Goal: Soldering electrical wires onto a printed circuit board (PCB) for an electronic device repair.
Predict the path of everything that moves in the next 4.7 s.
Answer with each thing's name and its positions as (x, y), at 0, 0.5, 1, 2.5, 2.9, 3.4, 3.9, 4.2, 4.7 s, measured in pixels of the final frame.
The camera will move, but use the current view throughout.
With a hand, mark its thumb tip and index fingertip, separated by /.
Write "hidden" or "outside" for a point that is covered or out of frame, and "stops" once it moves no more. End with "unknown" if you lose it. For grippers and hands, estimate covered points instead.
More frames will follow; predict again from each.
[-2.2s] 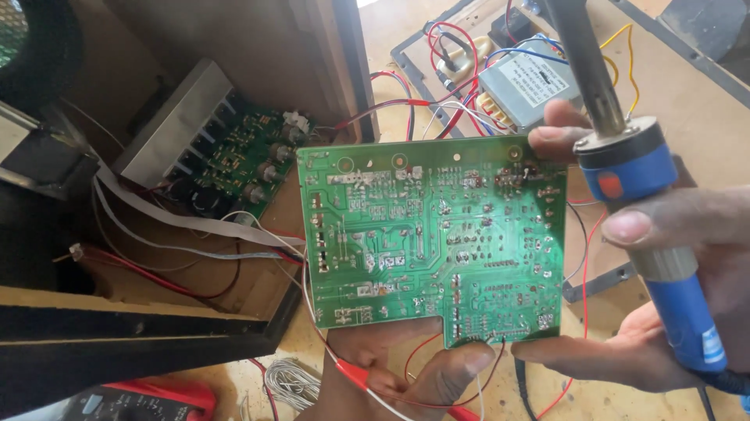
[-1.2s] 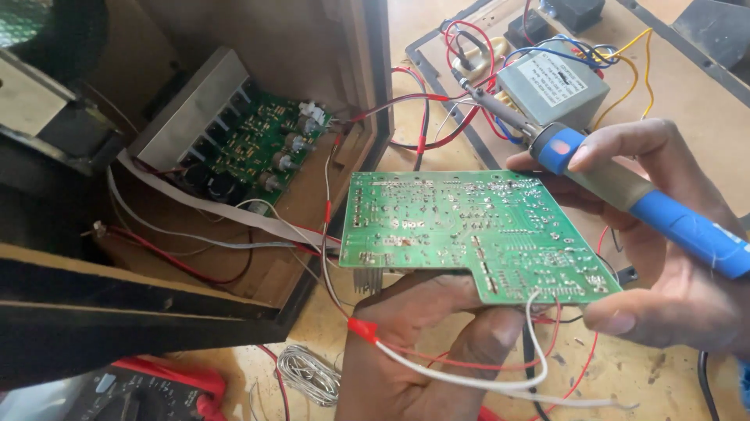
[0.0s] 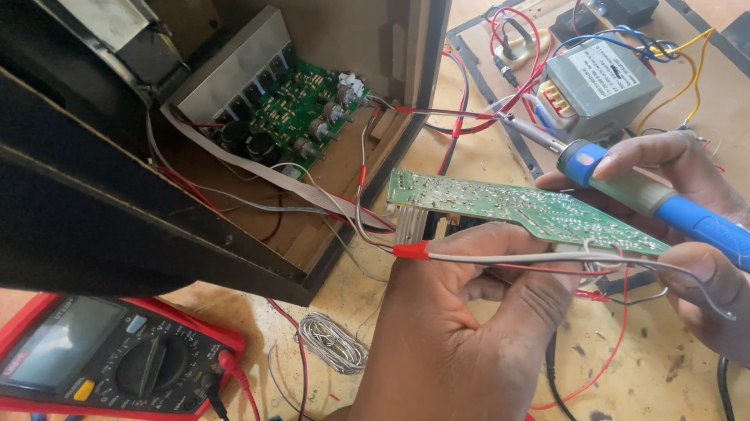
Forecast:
green circuit board: (518, 210) (526, 206) (510, 256) (492, 250) (506, 265) (501, 263) (509, 259) (494, 243) (501, 227)
blue soldering iron: (615, 180) (650, 167) hidden outside outside stops
left hand: (566, 265)/(589, 266) (565, 266)/(573, 277) (519, 278)/(502, 277) (486, 289)/(485, 304) (515, 304)/(513, 324) (517, 306)/(498, 341) (523, 298)/(523, 316) (517, 278)/(523, 264) (535, 276)/(549, 253)
right hand: (680, 257)/(604, 176) (706, 265)/(639, 168) outside outside outside (509, 107)/(510, 100) (605, 160)/(567, 175) (589, 340)/(525, 228) (614, 235)/(521, 223)

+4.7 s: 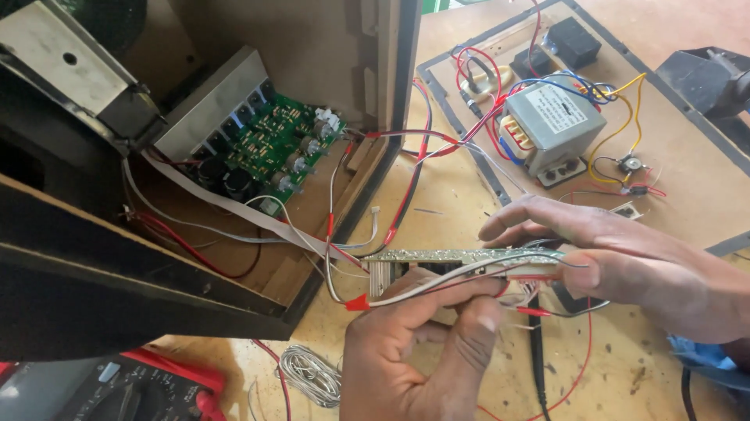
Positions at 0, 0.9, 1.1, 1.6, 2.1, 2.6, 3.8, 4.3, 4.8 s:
green circuit board: (463, 257) (456, 255) (453, 251) (456, 246) (463, 239) (466, 241) (466, 237) (464, 246) (458, 239)
left hand: (491, 307)/(505, 282) (510, 310)/(498, 300) (512, 315)/(490, 323) (490, 339)/(481, 336) (486, 339)/(459, 313) (515, 348)/(457, 375) (505, 353)/(480, 331) (497, 295)/(515, 270) (499, 273)/(506, 271)
right hand: (561, 264)/(485, 248) (516, 316)/(468, 236) (495, 318)/(470, 229) (510, 336)/(484, 208) (506, 320)/(517, 207) (509, 331)/(528, 211) (511, 321)/(526, 209) (531, 288)/(464, 224) (518, 271)/(453, 261)

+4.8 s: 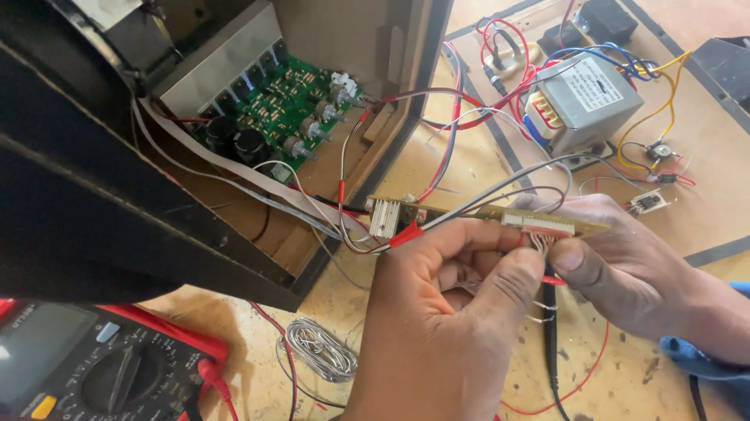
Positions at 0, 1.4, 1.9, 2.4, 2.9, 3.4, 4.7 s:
green circuit board: (486, 216) (473, 228) (468, 222) (469, 218) (465, 229) (470, 229) (485, 200)
left hand: (531, 253)/(536, 252) (495, 259)/(511, 257) (506, 265)/(520, 271) (491, 280)/(483, 279) (493, 283)/(499, 288) (505, 285)/(518, 292) (500, 291)/(480, 311)
right hand: (562, 248)/(474, 242) (554, 271)/(486, 203) (529, 285)/(482, 206) (546, 271)/(485, 216) (561, 289)/(485, 177) (548, 294)/(487, 175) (535, 314)/(546, 122)

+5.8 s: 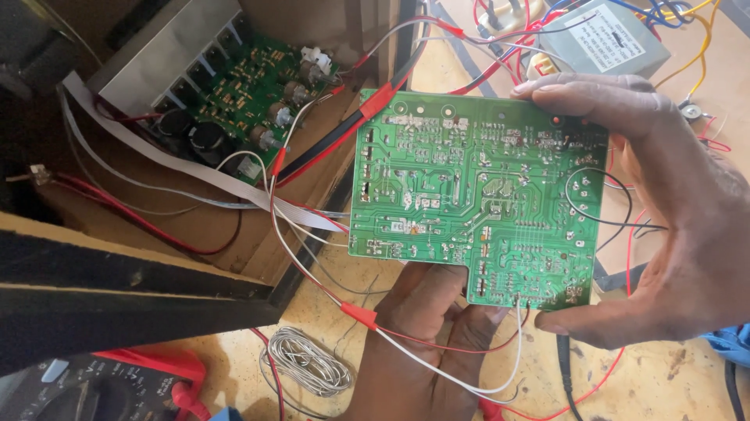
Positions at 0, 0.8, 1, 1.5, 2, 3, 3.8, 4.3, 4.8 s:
green circuit board: (476, 191) (477, 190) (478, 190) (481, 191) (480, 192) (480, 192) (471, 229) (470, 223) (467, 221)
left hand: (494, 305)/(502, 302) (496, 306)/(492, 316) (494, 305)/(490, 314) (495, 304)/(500, 300) (493, 305)/(484, 320) (496, 307)/(496, 311) (529, 296)/(533, 295) (523, 276)/(535, 272) (523, 274)/(536, 268)
right hand: (538, 332)/(553, 95) (543, 333)/(554, 99) (537, 329)/(553, 97) (530, 323)/(561, 100) (531, 324)/(558, 101) (531, 323)/(556, 102) (594, 281)/(476, 189) (591, 251)/(480, 199) (572, 254)/(477, 196)

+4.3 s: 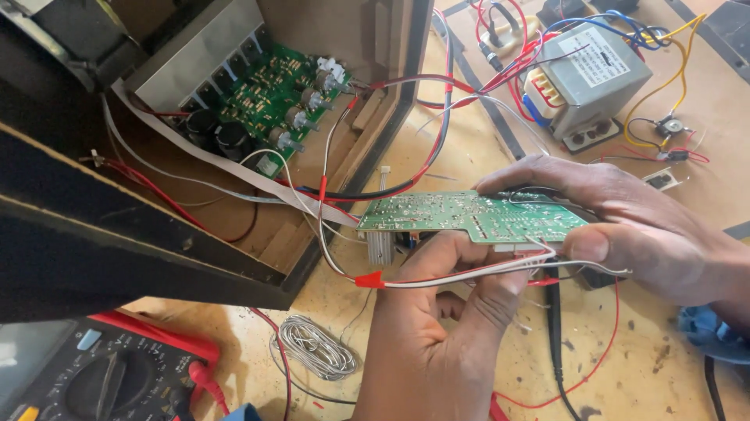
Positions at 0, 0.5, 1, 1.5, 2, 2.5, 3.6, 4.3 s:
green circuit board: (471, 216) (468, 215) (469, 216) (466, 218) (463, 221) (461, 213) (460, 219) (457, 199)
left hand: (518, 262)/(530, 261) (518, 261)/(531, 259) (525, 272)/(526, 261) (527, 270)/(527, 257) (529, 284)/(515, 285) (516, 296)/(499, 292) (499, 294)/(494, 283) (501, 272)/(495, 256)
right hand: (578, 238)/(480, 198) (563, 243)/(477, 196) (563, 248)/(476, 199) (562, 252)/(476, 200) (552, 266)/(472, 191) (551, 287)/(487, 172) (535, 307)/(491, 169) (524, 289)/(521, 264)

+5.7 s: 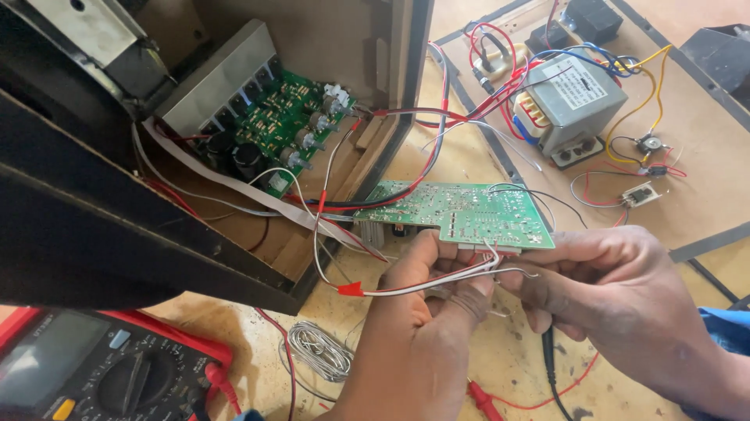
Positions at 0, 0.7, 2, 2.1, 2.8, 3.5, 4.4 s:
green circuit board: (457, 213) (460, 212) (472, 205) (474, 203) (467, 211) (468, 212) (480, 187)
left hand: (489, 274)/(499, 260) (486, 269)/(495, 266) (500, 287)/(497, 272) (498, 289)/(496, 270) (505, 287)/(493, 277) (496, 298)/(490, 291) (509, 295)/(471, 309)
right hand: (510, 280)/(492, 271) (510, 282)/(489, 256) (523, 270)/(519, 280) (525, 269)/(521, 279) (517, 285)/(508, 287) (504, 286)/(491, 289) (556, 269)/(533, 287)

